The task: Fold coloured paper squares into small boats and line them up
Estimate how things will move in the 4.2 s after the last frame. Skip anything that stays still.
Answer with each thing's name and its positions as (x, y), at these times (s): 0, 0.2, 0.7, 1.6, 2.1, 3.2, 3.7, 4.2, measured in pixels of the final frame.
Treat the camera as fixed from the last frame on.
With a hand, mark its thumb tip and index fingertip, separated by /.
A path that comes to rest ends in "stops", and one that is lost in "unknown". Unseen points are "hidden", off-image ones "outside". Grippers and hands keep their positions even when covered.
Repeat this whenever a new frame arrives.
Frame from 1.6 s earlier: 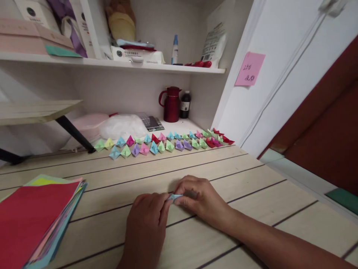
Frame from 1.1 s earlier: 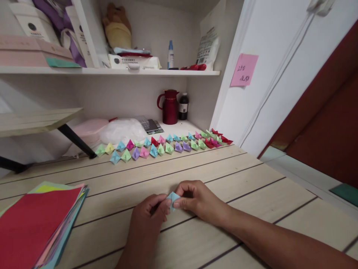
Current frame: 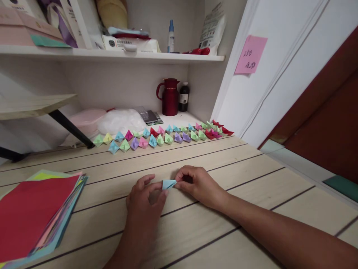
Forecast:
light blue paper boat: (168, 184) (166, 185) (166, 182) (169, 190) (172, 193) (171, 189) (170, 191) (174, 187)
right hand: (177, 185)/(177, 186) (175, 186)/(175, 188) (171, 187)/(173, 181) (173, 189)/(174, 190) (175, 188)/(171, 190) (180, 182)/(178, 184) (177, 177)/(179, 175) (177, 193)/(168, 177)

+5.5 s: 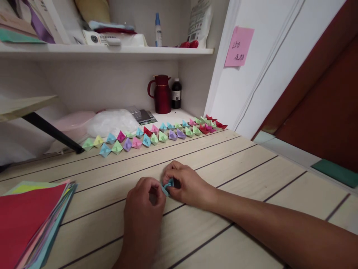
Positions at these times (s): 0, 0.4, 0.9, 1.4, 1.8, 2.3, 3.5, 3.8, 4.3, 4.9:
left hand: (158, 190)/(161, 192) (157, 189)/(162, 182) (165, 196)/(168, 193) (165, 195)/(169, 188) (165, 195)/(170, 189) (164, 195)/(165, 196) (160, 195)/(165, 198) (163, 197)/(165, 196) (164, 196)/(168, 193) (164, 196)/(168, 200)
right hand: (171, 189)/(165, 187) (172, 187)/(170, 185) (172, 189)/(170, 187) (178, 188)/(168, 186) (180, 185)/(172, 186) (173, 188)/(172, 188) (179, 197)/(176, 180) (176, 194)/(170, 177) (175, 193)/(171, 183) (173, 188)/(172, 189)

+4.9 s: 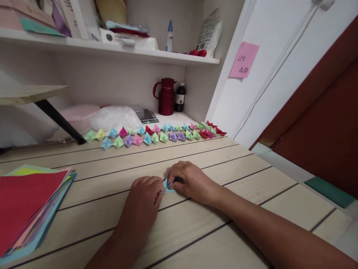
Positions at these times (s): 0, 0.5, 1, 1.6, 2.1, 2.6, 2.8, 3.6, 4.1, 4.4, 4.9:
light blue paper boat: (167, 185) (168, 187) (167, 178) (166, 183) (164, 184) (168, 185) (167, 184) (166, 183) (164, 180) stops
left hand: (160, 192)/(164, 197) (162, 190)/(164, 196) (157, 189)/(161, 187) (153, 192)/(155, 175) (155, 195)/(155, 184) (158, 196)/(164, 193) (156, 194)/(162, 194) (159, 190)/(158, 194) (159, 184)/(155, 189) (160, 184)/(156, 186) (162, 182)/(159, 180)
right hand: (170, 186)/(169, 186) (170, 185)/(170, 185) (177, 183)/(169, 167) (183, 190)/(187, 184) (178, 177)/(175, 173) (181, 181)/(170, 180) (177, 185)/(173, 182) (172, 186)/(176, 182) (171, 181)/(176, 176) (169, 180)/(171, 168) (171, 176)/(165, 167)

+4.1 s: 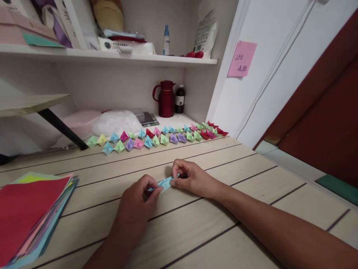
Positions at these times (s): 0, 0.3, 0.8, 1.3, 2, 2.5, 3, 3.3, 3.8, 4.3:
light blue paper boat: (164, 184) (167, 183) (165, 182) (164, 178) (164, 179) (170, 179) (166, 181) (166, 186) (170, 181) (169, 181)
left hand: (160, 188)/(156, 194) (160, 188)/(157, 190) (162, 186)/(160, 184) (162, 182)/(163, 186) (163, 182)/(164, 186) (167, 183)/(169, 191) (163, 183)/(168, 190) (156, 187)/(162, 185) (157, 194)/(166, 191) (159, 190)/(165, 186)
right hand: (171, 185)/(177, 179) (169, 184)/(171, 171) (171, 180)/(165, 171) (167, 182)/(164, 173) (165, 180)/(172, 186) (161, 198)/(167, 201) (162, 187)/(168, 200) (172, 191)/(166, 160) (178, 184)/(173, 173) (177, 176)/(169, 171)

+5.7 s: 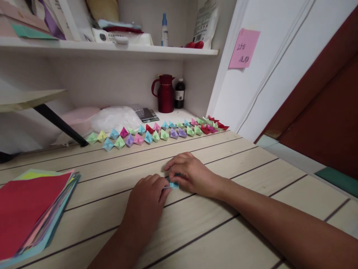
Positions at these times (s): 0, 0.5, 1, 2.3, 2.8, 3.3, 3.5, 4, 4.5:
light blue paper boat: (173, 184) (171, 179) (172, 182) (173, 176) (174, 177) (175, 180) (175, 179) (164, 175) (161, 177)
left hand: (168, 189)/(168, 193) (164, 191)/(167, 191) (164, 188)/(164, 196) (163, 195)/(167, 199) (171, 193)/(175, 189) (170, 187)/(172, 184) (171, 188)/(173, 187) (167, 188)/(167, 193) (162, 193)/(161, 183)
right hand: (172, 180)/(171, 183) (181, 180)/(177, 175) (178, 178)/(177, 181) (177, 164)/(170, 159) (178, 168)/(172, 169) (175, 171)/(174, 172) (176, 170)/(174, 172) (178, 155)/(172, 158) (176, 160)/(171, 159)

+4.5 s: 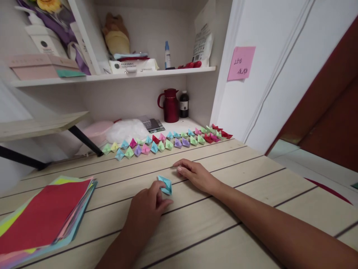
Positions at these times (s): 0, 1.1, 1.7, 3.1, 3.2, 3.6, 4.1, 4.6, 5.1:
left hand: (166, 200)/(165, 190) (160, 188)/(158, 193) (147, 178)/(144, 179) (147, 178)/(147, 173) (146, 180)/(147, 174) (156, 189)/(161, 186) (159, 191)/(162, 196) (154, 192)/(162, 194) (149, 186)/(159, 175)
right hand: (178, 169)/(174, 169) (181, 186)/(171, 182) (171, 187)/(173, 187) (174, 188)/(174, 190) (176, 189)/(174, 190) (177, 187)/(173, 189) (177, 185)/(173, 188) (176, 178)/(176, 179) (175, 177)/(173, 184)

